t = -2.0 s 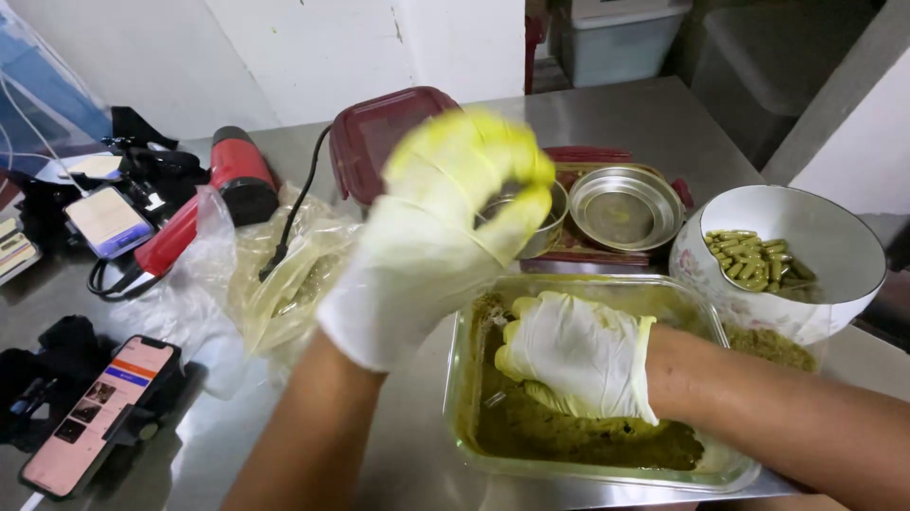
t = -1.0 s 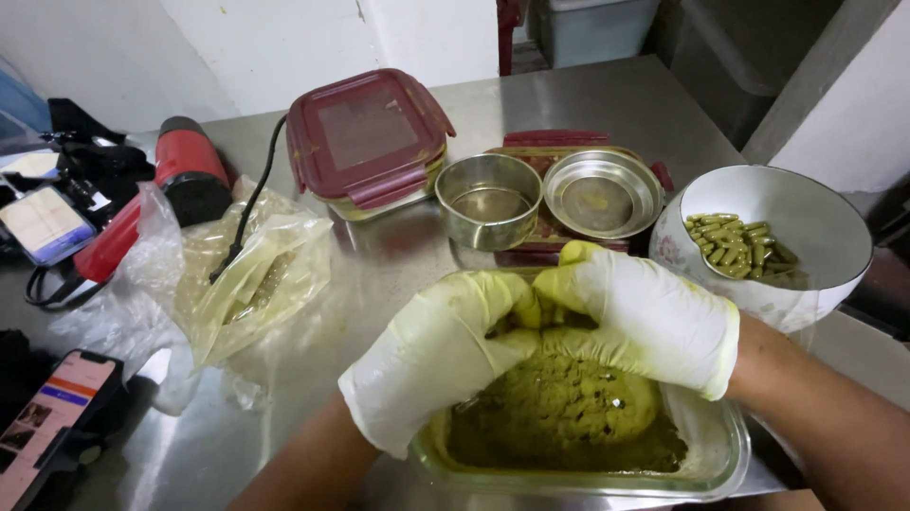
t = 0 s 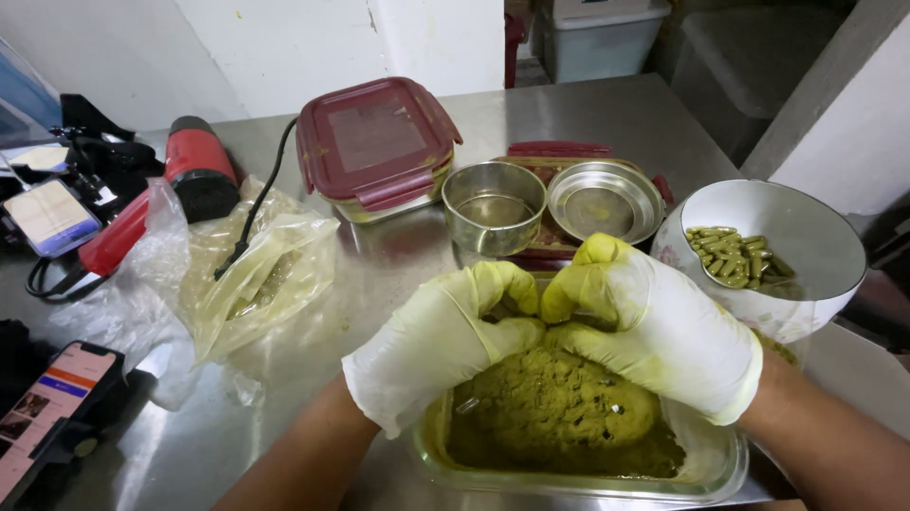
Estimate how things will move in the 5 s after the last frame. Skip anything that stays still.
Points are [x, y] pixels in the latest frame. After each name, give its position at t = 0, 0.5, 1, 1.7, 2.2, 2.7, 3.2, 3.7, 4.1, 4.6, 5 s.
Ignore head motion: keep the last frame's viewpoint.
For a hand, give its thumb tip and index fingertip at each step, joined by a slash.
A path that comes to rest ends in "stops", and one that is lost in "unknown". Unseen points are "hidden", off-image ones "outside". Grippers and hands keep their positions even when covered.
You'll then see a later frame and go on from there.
left hand: [533, 334]/[549, 312] [517, 359]/[531, 343] [520, 364]/[529, 349] [517, 378]/[525, 363] [523, 369]/[521, 357] [510, 389]/[513, 375] [495, 420]/[514, 408] [537, 357]/[527, 345] [501, 412]/[526, 371] [520, 355]/[520, 357] [534, 364]/[535, 359]
right hand: [570, 336]/[551, 321] [565, 354]/[565, 350] [577, 336]/[562, 339] [594, 362]/[571, 362] [580, 341]/[562, 356] [584, 342]/[572, 365] [600, 356]/[571, 363] [624, 360]/[613, 371] [617, 356]/[617, 369] [597, 343]/[595, 368] [600, 343]/[570, 360]

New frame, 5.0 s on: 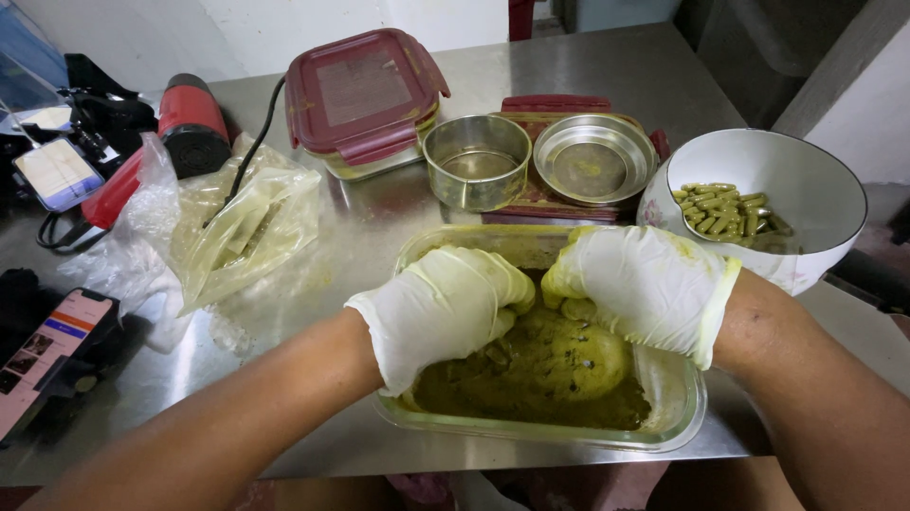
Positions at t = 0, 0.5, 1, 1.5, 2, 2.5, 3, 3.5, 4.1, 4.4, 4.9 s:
left hand: [508, 319]/[510, 315] [512, 334]/[522, 322] [493, 322]/[500, 322] [478, 323]/[484, 318] [530, 322]/[529, 320] [511, 366]/[537, 335] [549, 324]/[548, 331] [520, 322]/[528, 311] [504, 294]/[512, 286] [487, 302]/[506, 290] [492, 311]/[504, 306]
right hand: [556, 290]/[530, 309] [574, 303]/[573, 322] [560, 292]/[550, 314] [555, 294]/[552, 319] [562, 295]/[560, 317] [576, 294]/[578, 320] [582, 287]/[562, 305] [593, 313]/[583, 321] [583, 317]/[572, 301] [551, 317]/[542, 304] [550, 310]/[537, 301]

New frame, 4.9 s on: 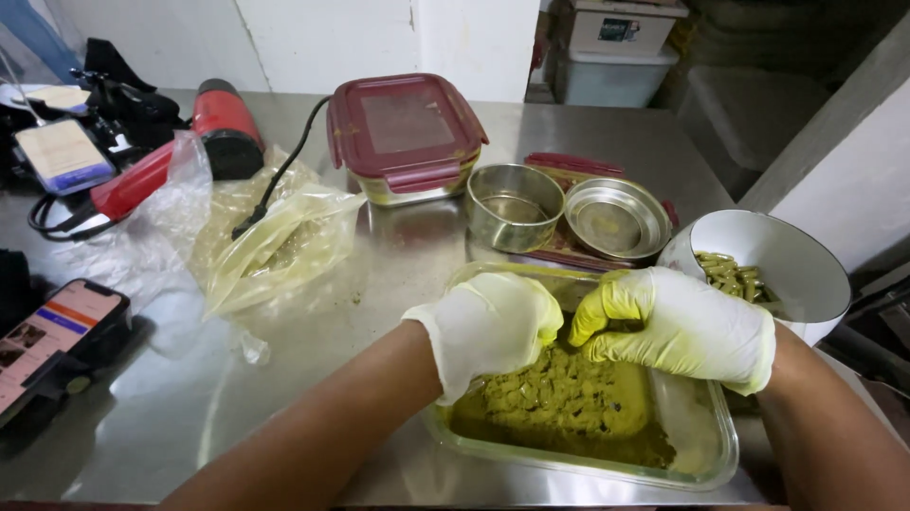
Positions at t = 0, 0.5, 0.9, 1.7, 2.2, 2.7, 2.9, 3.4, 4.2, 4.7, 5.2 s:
small two-piece capsule: hidden hidden hidden [570, 305] [568, 300] [568, 293] stops
left hand: [525, 347]/[530, 344] [527, 346]/[538, 347] [540, 340]/[559, 342] [550, 310]/[557, 297] [550, 302]/[553, 290] [556, 294]/[556, 283] [554, 290]/[557, 281] [557, 286]/[553, 281] [557, 298]/[554, 290] [555, 285]/[565, 279] [561, 291]/[569, 283]
right hand: [587, 351]/[574, 342] [592, 346]/[577, 341] [588, 341]/[576, 331] [591, 312]/[578, 290] [585, 314]/[576, 290] [588, 306]/[578, 285] [588, 309]/[577, 284] [590, 311]/[580, 286] [591, 295]/[580, 277] [571, 313]/[580, 297] [571, 307]/[579, 299]

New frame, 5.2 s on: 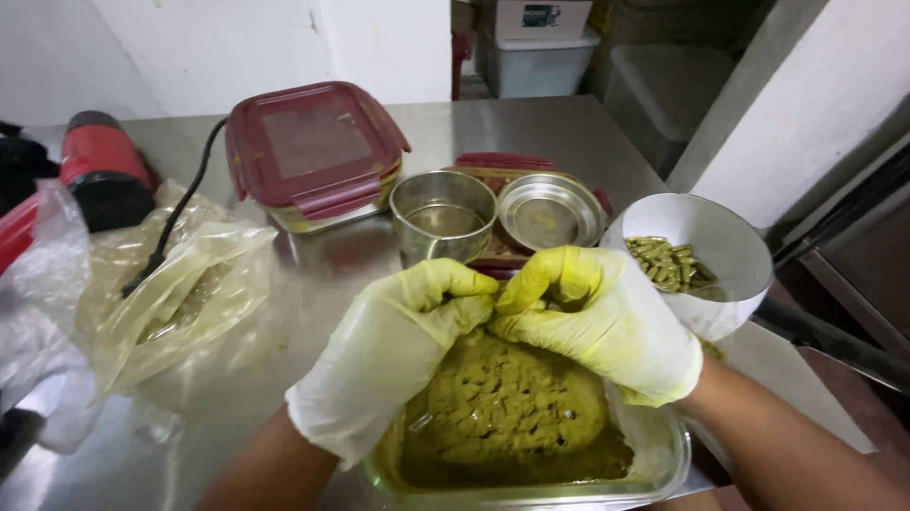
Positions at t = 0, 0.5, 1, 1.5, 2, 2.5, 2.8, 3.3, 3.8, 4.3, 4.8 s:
left hand: [489, 305]/[497, 296] [479, 310]/[496, 314] [488, 347]/[473, 359] [475, 323]/[477, 311] [470, 289]/[468, 270] [478, 310]/[472, 299] [484, 331]/[484, 314] [500, 337]/[488, 326] [496, 322]/[503, 323] [468, 329]/[466, 339] [452, 327]/[466, 331]
right hand: [500, 323]/[507, 314] [496, 326]/[503, 311] [543, 374]/[544, 379] [698, 238]/[684, 225] [458, 421]/[477, 420] [485, 349]/[491, 333] [493, 333]/[491, 322] [489, 330]/[476, 344] [495, 332]/[486, 328] [559, 417]/[539, 420] [511, 398]/[540, 394]

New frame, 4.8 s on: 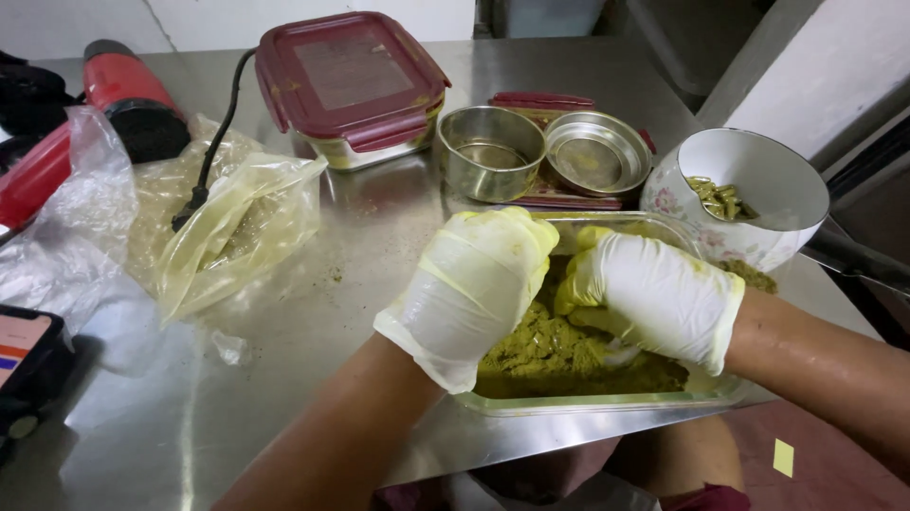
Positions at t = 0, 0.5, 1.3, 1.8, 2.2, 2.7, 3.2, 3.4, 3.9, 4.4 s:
left hand: [511, 258]/[528, 261] [510, 261]/[527, 266] [514, 258]/[527, 268] [498, 264]/[521, 263] [480, 277]/[508, 252] [472, 294]/[504, 249] [492, 263]/[504, 245] [498, 250]/[503, 241] [492, 232]/[503, 235] [477, 242]/[503, 237]
right hand: [576, 322]/[607, 317] [590, 348]/[586, 341] [562, 361]/[551, 351] [559, 314]/[541, 306] [545, 327]/[523, 328] [513, 331]/[498, 319] [472, 363]/[481, 355] [487, 349]/[491, 349] [535, 315]/[527, 324] [572, 314]/[561, 305]

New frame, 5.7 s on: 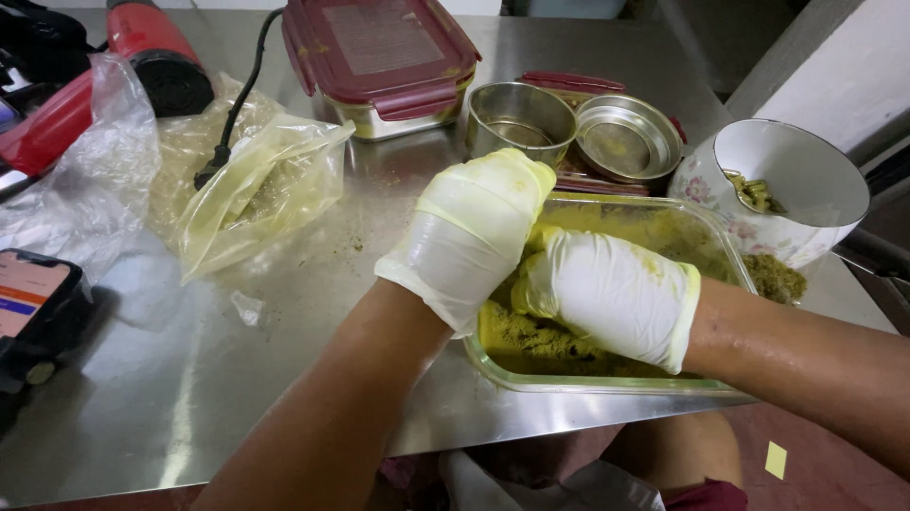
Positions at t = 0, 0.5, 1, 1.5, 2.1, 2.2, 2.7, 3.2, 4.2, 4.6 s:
small clear two-piece capsule: hidden hidden [641, 239] [632, 237] [631, 222] [631, 221] [633, 217] [630, 214] [631, 237] [638, 229]
left hand: [545, 213]/[535, 203] [563, 201]/[558, 192] [637, 251]/[642, 232] [624, 250]/[633, 231] [614, 239]/[624, 222] [614, 238]/[623, 222] [622, 234]/[629, 214] [628, 222]/[634, 210] [626, 226]/[638, 218] [627, 227]/[634, 222]
right hand: [518, 298]/[535, 309] [566, 287]/[562, 277] [673, 234]/[665, 224] [649, 237]/[642, 221] [645, 221]/[643, 205] [644, 219]/[643, 202] [652, 215]/[643, 197] [644, 225]/[649, 208] [624, 268]/[658, 254] [626, 261]/[657, 254]

